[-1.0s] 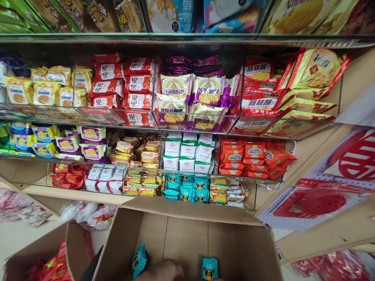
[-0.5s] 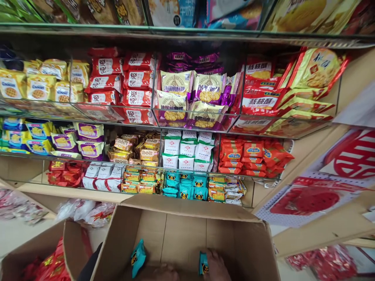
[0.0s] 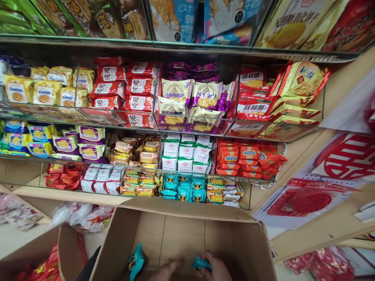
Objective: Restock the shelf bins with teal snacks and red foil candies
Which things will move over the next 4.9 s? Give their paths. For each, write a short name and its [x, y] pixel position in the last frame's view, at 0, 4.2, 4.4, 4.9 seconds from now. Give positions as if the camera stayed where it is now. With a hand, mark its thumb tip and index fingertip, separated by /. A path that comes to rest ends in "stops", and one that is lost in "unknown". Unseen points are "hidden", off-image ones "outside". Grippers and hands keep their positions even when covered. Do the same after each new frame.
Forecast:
teal snack packet: [136, 261] [166, 261] [191, 278] [187, 278]
left hand: outside/[185, 259] [167, 269]/[168, 248] outside/[194, 255] [182, 257]/[188, 261]
right hand: [208, 272]/[201, 265] [202, 277]/[200, 274] [204, 269]/[200, 258] outside/[201, 278]

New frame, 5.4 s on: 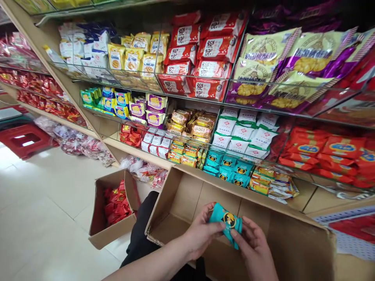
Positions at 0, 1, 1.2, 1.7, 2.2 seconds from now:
teal snack packet: [226, 223] [245, 198] [245, 173] [233, 166] hidden
left hand: [226, 226]/[220, 207] [249, 201]/[235, 192] [244, 173]/[236, 168] [237, 157]/[237, 157] [240, 154]/[238, 152]
right hand: [234, 229]/[241, 218] [258, 227]/[253, 229] [261, 231]/[257, 235] [267, 236]/[262, 242] [266, 239]/[260, 245]

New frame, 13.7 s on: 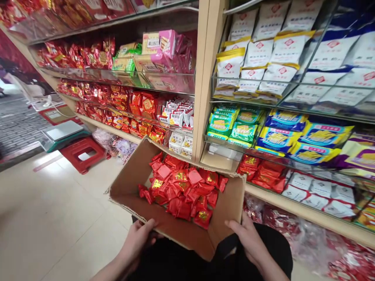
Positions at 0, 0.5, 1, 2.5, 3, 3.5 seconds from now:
cardboard box of red candies: [179, 197] [198, 191] [217, 198] [217, 180] stops
left hand: [161, 218]/[159, 220] [184, 220]/[183, 224] unknown
right hand: [227, 219]/[227, 206] [253, 220]/[252, 204] [284, 234]/[274, 216] [225, 194]/[224, 189] unknown

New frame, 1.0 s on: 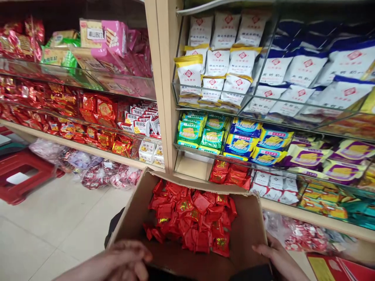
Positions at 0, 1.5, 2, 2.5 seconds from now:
cardboard box of red candies: [190, 225] [188, 205] stops
right hand: [257, 246]/[248, 224] [200, 211]/[200, 204] unknown

